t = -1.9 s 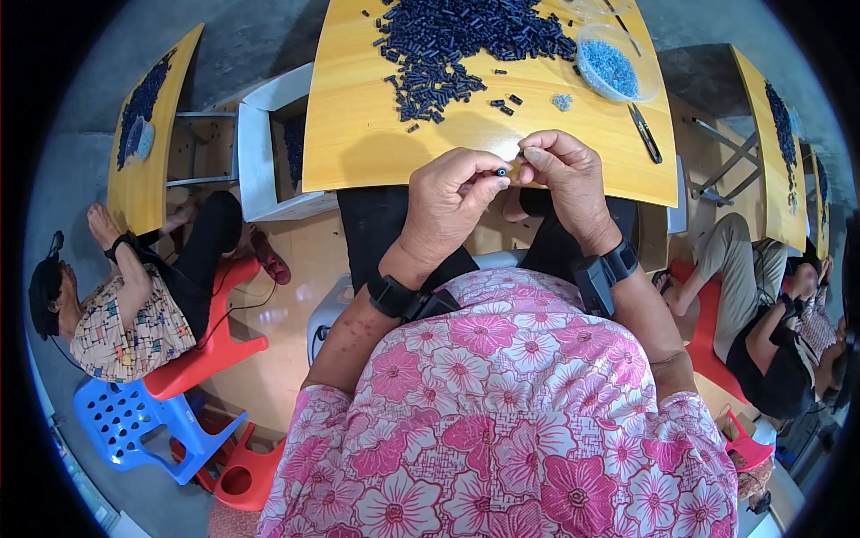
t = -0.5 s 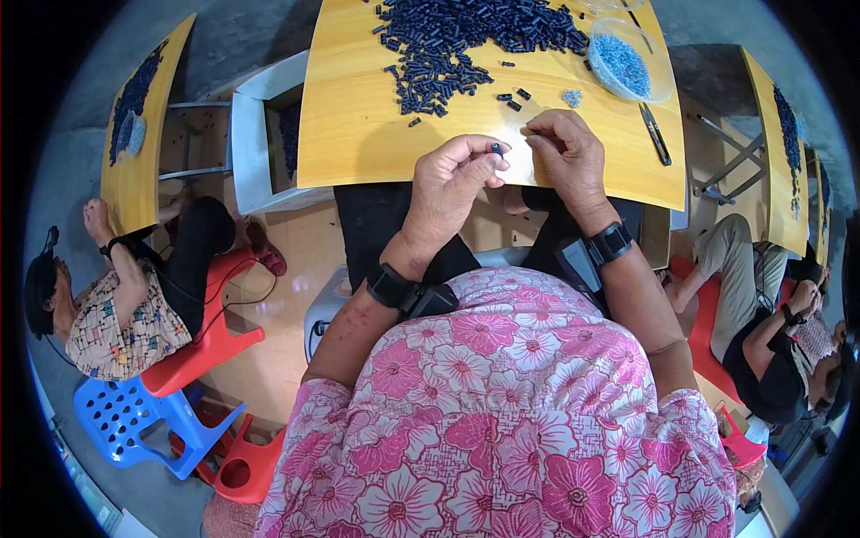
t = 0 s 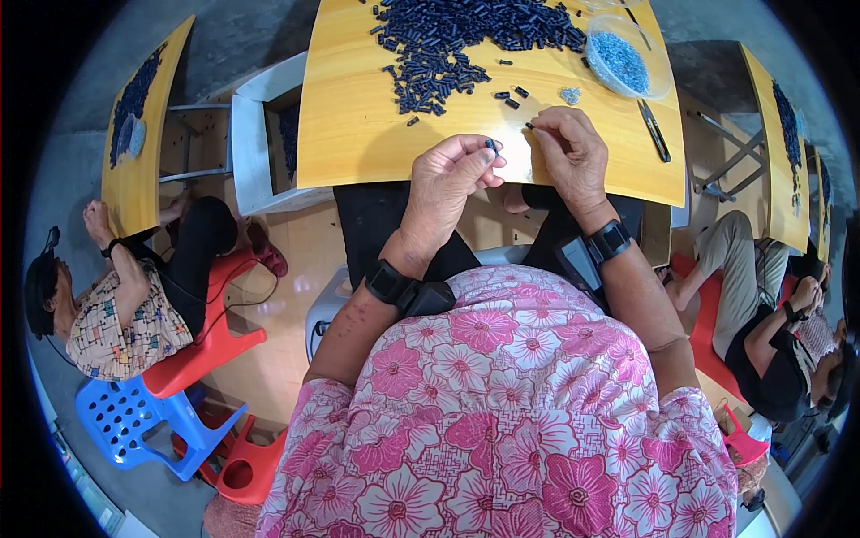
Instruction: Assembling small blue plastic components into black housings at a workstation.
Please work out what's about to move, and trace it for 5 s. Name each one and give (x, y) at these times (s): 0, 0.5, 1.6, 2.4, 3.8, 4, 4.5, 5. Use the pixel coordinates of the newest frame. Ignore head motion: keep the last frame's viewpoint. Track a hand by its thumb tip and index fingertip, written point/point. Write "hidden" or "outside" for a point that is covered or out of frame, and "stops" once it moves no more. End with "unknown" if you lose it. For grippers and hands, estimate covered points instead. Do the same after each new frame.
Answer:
black cylindrical plastic housing: (490, 145) (492, 153) (473, 133) (480, 135) (487, 137) (490, 136) stops
left hand: (486, 152)/(495, 147) (485, 159)/(495, 157) (470, 139)/(465, 131) (477, 144)/(472, 134) (480, 142)/(478, 137) (481, 142)/(477, 136) (483, 143)/(480, 136) (487, 147)/(482, 140)
right hand: (541, 135)/(539, 125) (537, 138)/(535, 128) (524, 143)/(526, 136) (514, 149)/(511, 137) (519, 140)/(518, 134) (509, 142)/(509, 136) stops

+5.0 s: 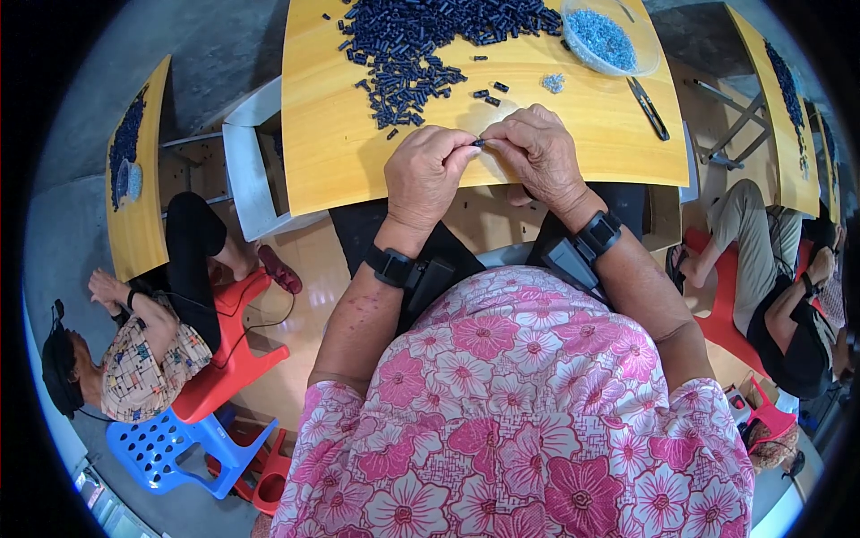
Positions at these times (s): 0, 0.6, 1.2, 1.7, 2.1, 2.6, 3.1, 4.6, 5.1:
left hand: (472, 149)/(465, 142) (475, 154)/(467, 147) (475, 155)/(470, 149) (475, 153)/(468, 149) (474, 152)/(467, 148) (477, 148)/(468, 148) (481, 145)/(469, 148) (479, 156)/(474, 157) (478, 157)/(473, 160)
right hand: (492, 144)/(492, 137) (494, 147)/(494, 138) (496, 147)/(494, 144) (490, 152)/(491, 145) (490, 150)/(489, 143) (494, 143)/(495, 138) (498, 141)/(498, 136) (502, 143)/(502, 134) (505, 157)/(499, 141)

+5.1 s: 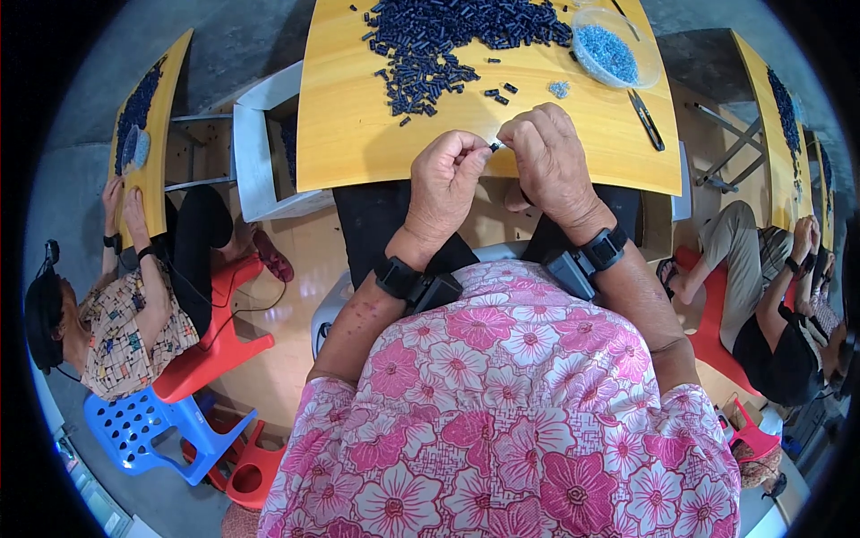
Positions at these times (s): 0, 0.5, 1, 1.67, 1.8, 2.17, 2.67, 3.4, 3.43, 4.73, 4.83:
black cylindrical plastic housing: (494, 147) (483, 153) (489, 146) (491, 146) (493, 143) (490, 143) (484, 141) (476, 137) (469, 136) (494, 166) (496, 169)
small black plastic insert: hidden hidden hidden hidden hidden hidden hidden (535, 141) (535, 141) (519, 153) (518, 154)
left hand: (486, 151)/(481, 154) (478, 145)/(480, 148) (477, 146)/(481, 144) (478, 149)/(484, 139) (480, 150)/(487, 139) (485, 151)/(492, 145) (479, 149)/(490, 148) (476, 147)/(486, 140) (469, 146)/(478, 138) (487, 172)/(494, 167) (488, 174)/(496, 170)
right hand: (511, 153)/(507, 136) (500, 167)/(498, 150) (492, 162)/(495, 146) (499, 152)/(496, 139) (500, 151)/(498, 138) (502, 152)/(495, 139) (497, 155)/(491, 140) (524, 133)/(517, 115) (532, 130)/(526, 113) (533, 151)/(529, 146) (526, 157)/(522, 150)

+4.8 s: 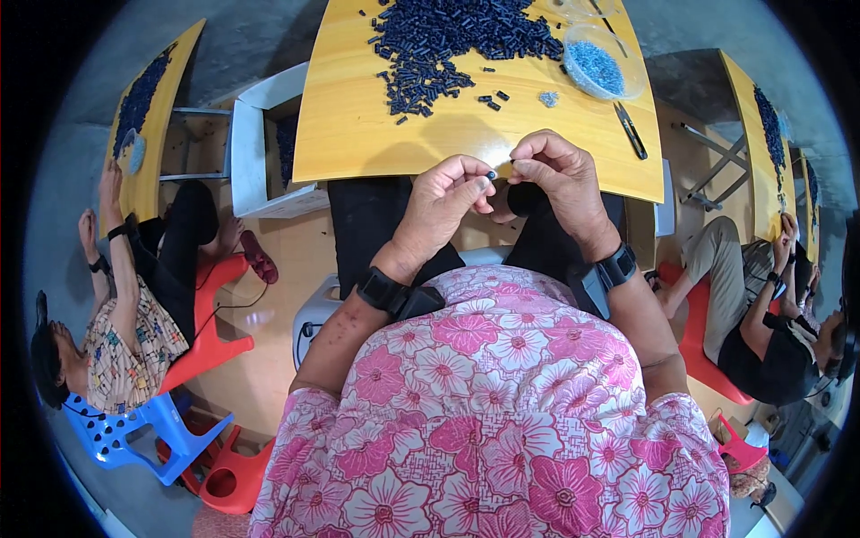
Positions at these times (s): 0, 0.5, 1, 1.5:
black cylindrical plastic housing: (490, 175) (498, 188) stops
small black plastic insert: (512, 161) (515, 184) stops
left hand: (482, 180)/(490, 176) (489, 192)/(498, 190) (494, 195)/(503, 197) (496, 193)/(502, 196)
right hand: (520, 165)/(516, 157) (518, 188)/(520, 170) stops

